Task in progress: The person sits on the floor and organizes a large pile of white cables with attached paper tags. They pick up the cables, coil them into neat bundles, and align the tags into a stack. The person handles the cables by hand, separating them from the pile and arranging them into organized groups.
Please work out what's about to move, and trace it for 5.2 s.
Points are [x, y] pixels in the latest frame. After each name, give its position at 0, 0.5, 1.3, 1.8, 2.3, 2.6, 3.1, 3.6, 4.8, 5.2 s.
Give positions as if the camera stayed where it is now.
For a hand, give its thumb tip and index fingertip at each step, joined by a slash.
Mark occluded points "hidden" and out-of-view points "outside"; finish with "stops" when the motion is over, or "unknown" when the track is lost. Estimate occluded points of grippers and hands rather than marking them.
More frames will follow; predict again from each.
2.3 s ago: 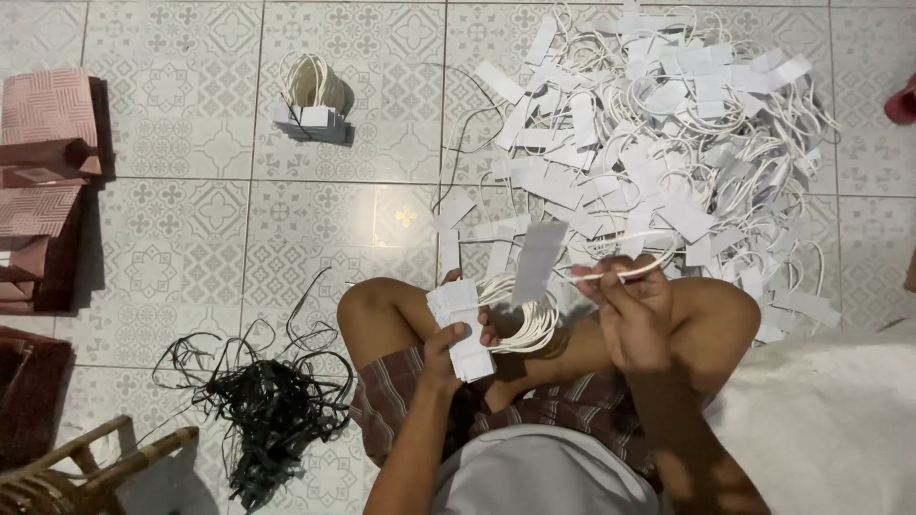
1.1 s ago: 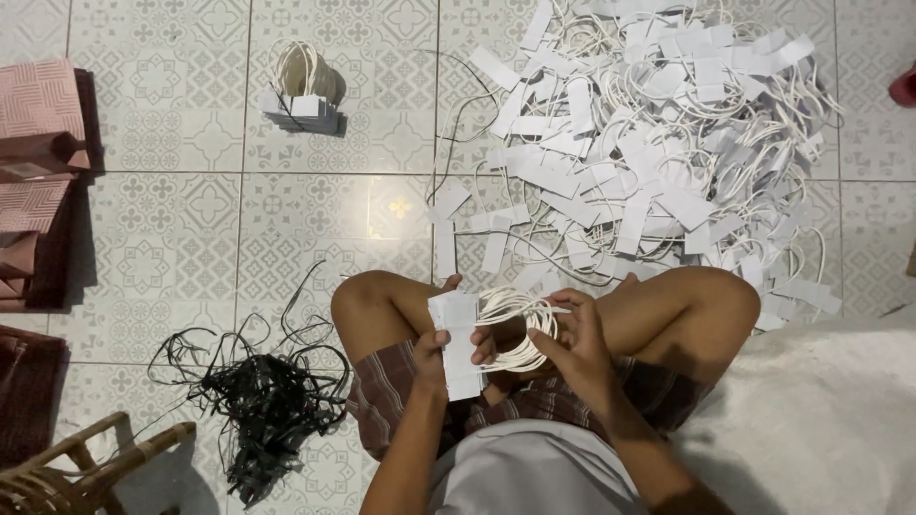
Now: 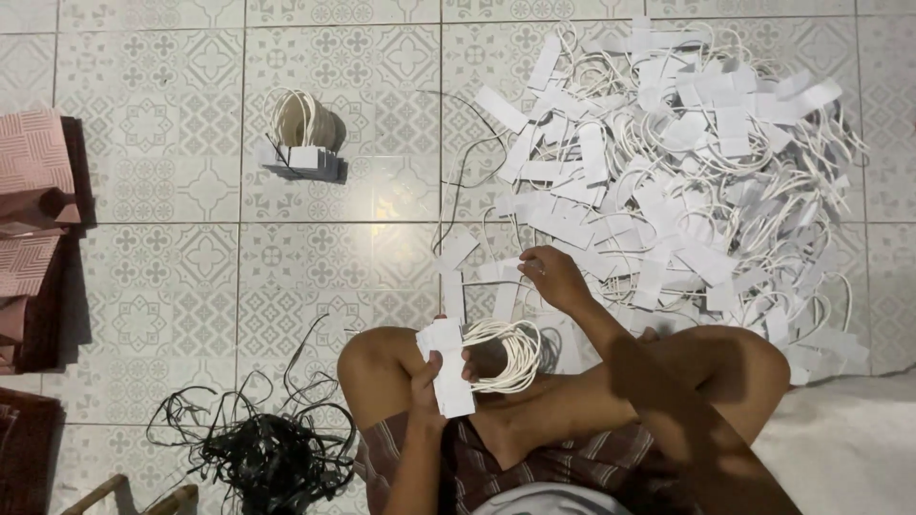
stacked bundle of white cord loops with paper tags: [475, 362] [465, 353] [501, 383] [517, 428] [516, 468] [532, 492] [521, 467] [530, 481] [535, 445] [540, 465]
white cord loop with paper tag: [510, 279] [512, 276] [553, 392] [543, 438] hidden hidden hidden hidden hidden hidden
left hand: [436, 352]/[445, 322] [438, 350]/[450, 344] [482, 402]/[470, 344] [508, 469]/[484, 382] [492, 490]/[494, 423] outside/[543, 473] [482, 470]/[504, 403] [467, 489]/[497, 395] [505, 470]/[528, 433] [538, 498]/[539, 403]
right hand: [521, 265]/[521, 259] [529, 279]/[516, 265] [555, 457]/[549, 387] [537, 483]/[534, 442] [596, 484]/[621, 416] [572, 480]/[560, 433] [574, 468]/[556, 402] [628, 482]/[580, 413] outside/[542, 490] outside/[509, 474]

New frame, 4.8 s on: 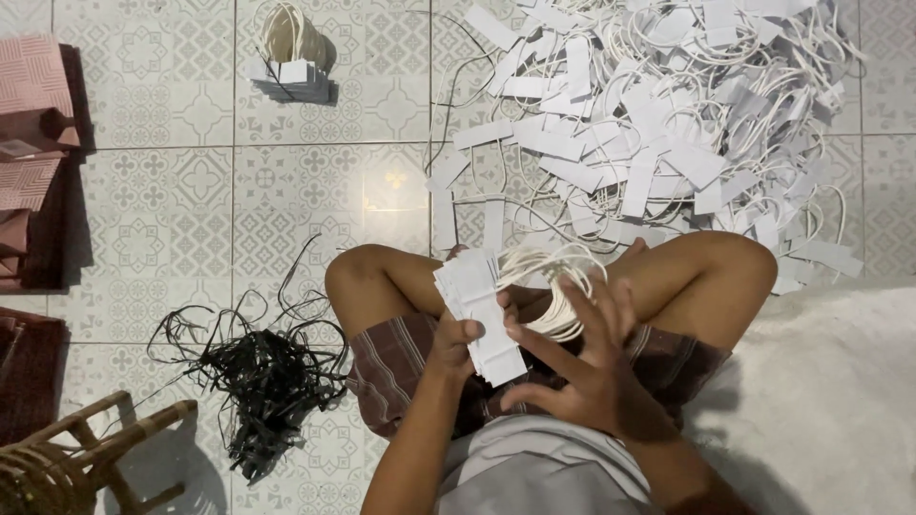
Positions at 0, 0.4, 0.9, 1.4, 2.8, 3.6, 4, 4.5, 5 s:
stacked bundle of white cord loops with paper tags: [508, 305] [515, 331] [503, 319] [452, 285] [453, 260] [455, 257] [454, 260] [451, 271] [441, 270]
pair of white cord loops with paper tags: hidden hidden hidden hidden hidden [546, 225] [539, 225] [562, 246] [612, 239]
left hand: [479, 329]/[504, 303] [513, 362]/[517, 284] [481, 329]/[497, 294] [425, 295]/[433, 243] [422, 253]/[442, 232] [424, 251]/[439, 246] [424, 254]/[438, 253] [424, 262]/[442, 242] [433, 268]/[408, 233]
right hand: [501, 401]/[511, 331] [508, 417]/[478, 316] [493, 374]/[427, 305] [491, 307]/[481, 241] [546, 232]/[548, 231] [530, 241]/[528, 233] [544, 218]/[545, 212] [623, 241]/[618, 238] [646, 220]/[654, 213]

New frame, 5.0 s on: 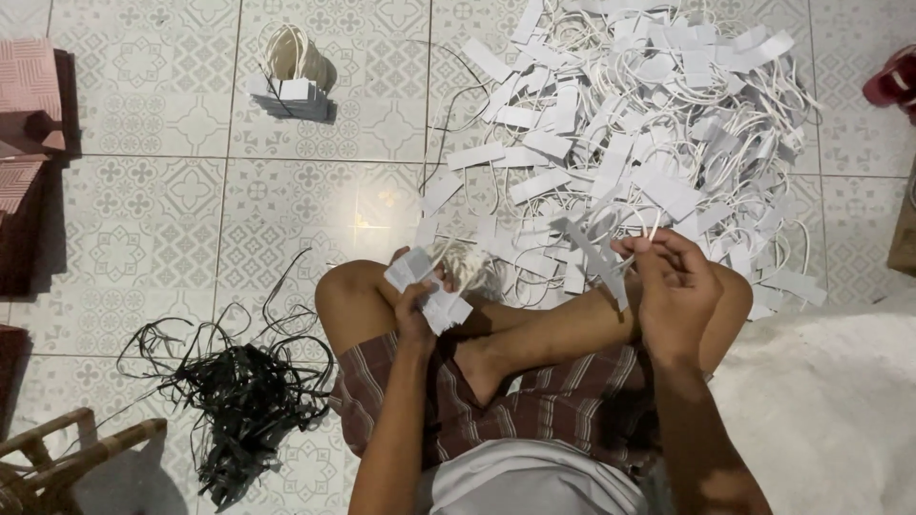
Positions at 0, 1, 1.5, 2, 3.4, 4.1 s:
stacked bundle of white cord loops with paper tags: [439, 283] [501, 322] [474, 291] [508, 296] [506, 340] [426, 280]
pair of white cord loops with paper tags: [608, 257] [570, 309] [558, 281] [521, 291] hidden hidden
left hand: [432, 281]/[408, 246] [453, 294]/[485, 264] [431, 256]/[480, 260] [483, 298]/[472, 239] [484, 339]/[496, 266] [396, 282]/[409, 262]
right hand: [641, 240]/[649, 234] [592, 287]/[579, 261] [614, 253]/[608, 249] [576, 265]/[581, 254] [481, 402]/[469, 330] [531, 265]/[526, 250]

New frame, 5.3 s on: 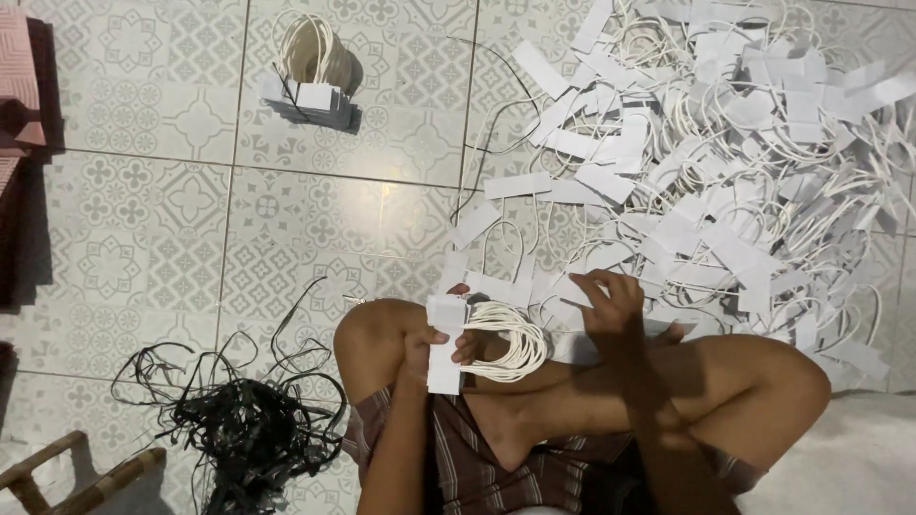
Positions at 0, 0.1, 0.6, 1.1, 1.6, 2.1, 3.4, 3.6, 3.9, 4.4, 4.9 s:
stacked bundle of white cord loops with paper tags: [477, 343] [477, 344] [479, 345] [478, 344] [477, 342] [478, 349] [547, 440] [550, 442] [557, 460] [572, 483] [570, 468]
white cord loop with paper tag: hidden hidden hidden [528, 276] [523, 272] [564, 309] [561, 430] [570, 442] hidden hidden hidden
left hand: [446, 338]/[466, 285] [446, 340]/[465, 288] [450, 337]/[468, 297] [455, 337]/[476, 308] [451, 335]/[475, 310] [455, 335]/[471, 322] [518, 476]/[511, 355] [532, 494]/[522, 364] outside/[569, 443] outside/[579, 403] [579, 499]/[567, 380]
right hand: [578, 298]/[574, 278] [575, 294]/[574, 272] [502, 309]/[492, 273] [516, 263]/[530, 251] [523, 260]/[529, 255] [573, 305]/[577, 307] [621, 425]/[605, 426] [631, 437]/[611, 431] outside/[720, 443] outside/[555, 465] outside/[544, 466]

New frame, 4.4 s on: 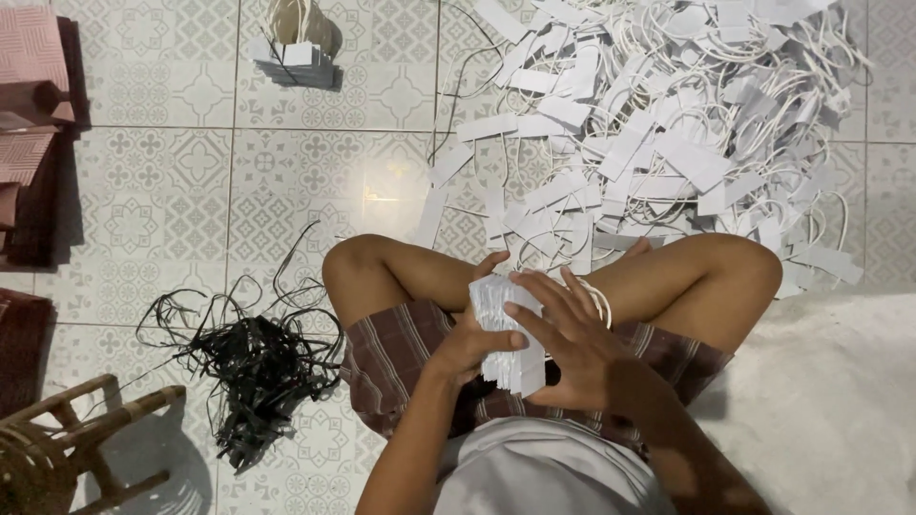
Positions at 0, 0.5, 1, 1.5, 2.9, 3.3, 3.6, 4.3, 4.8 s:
stacked bundle of white cord loops with paper tags: [521, 329] [525, 329] [527, 325] [522, 314] [457, 225] [455, 224] [450, 225] [432, 217] [428, 221]
small bunch of white cord loops with paper tags: hidden hidden hidden hidden [557, 224] [605, 162] [587, 177] [534, 203] [532, 189]
left hand: [536, 339]/[526, 265] [534, 355]/[523, 263] [534, 352]/[525, 259] [520, 309]/[501, 242] [427, 214]/[443, 213] [430, 223]/[443, 220] [419, 218]/[435, 215] [403, 222]/[419, 217] [394, 229]/[401, 190]
right hand: [515, 401]/[501, 307] [505, 408]/[492, 310] [503, 391]/[493, 305] [498, 370]/[476, 301] [557, 241]/[556, 231] [632, 183]/[626, 175] [635, 171]/[627, 167] [536, 185]/[528, 168] [534, 169]/[526, 163]

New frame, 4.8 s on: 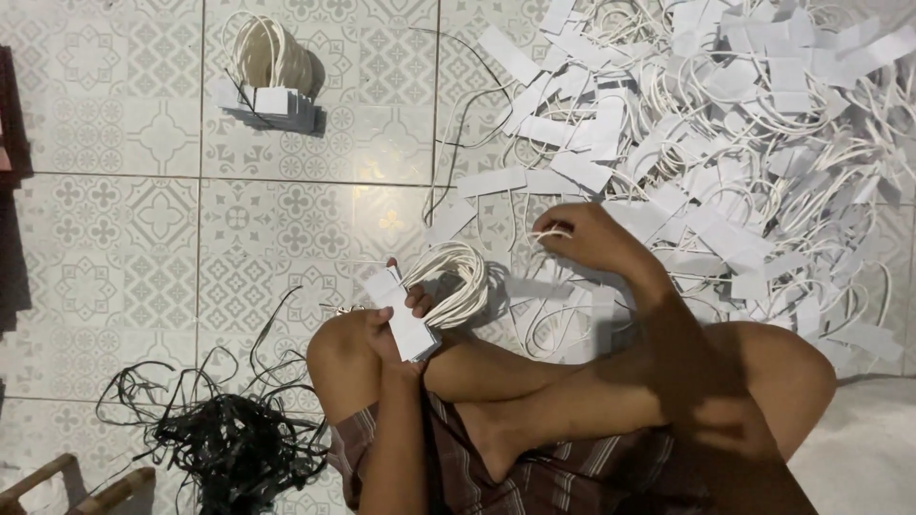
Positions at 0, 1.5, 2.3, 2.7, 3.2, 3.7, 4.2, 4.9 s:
stacked bundle of white cord loops with paper tags: [424, 300] [437, 301] [440, 297] [441, 300] [442, 306] [496, 378] [516, 408] [549, 490]
small bunch of white cord loops with paper tags: [544, 265] [557, 188] [543, 223] [572, 281] [610, 340] [576, 442] [596, 501] [588, 496]
left hand: [385, 313]/[393, 264] [401, 309]/[408, 254] [398, 295]/[425, 259] [406, 293]/[425, 280] [400, 302]/[423, 286] [503, 396]/[476, 323] [507, 426]/[487, 352] outside/[520, 381]
right hand: [547, 243]/[537, 233] [547, 210]/[548, 200] [536, 263]/[519, 234] [590, 278]/[598, 230] [630, 338]/[624, 320] [570, 438]/[553, 401] [645, 430]/[645, 404] [652, 426]/[670, 417]

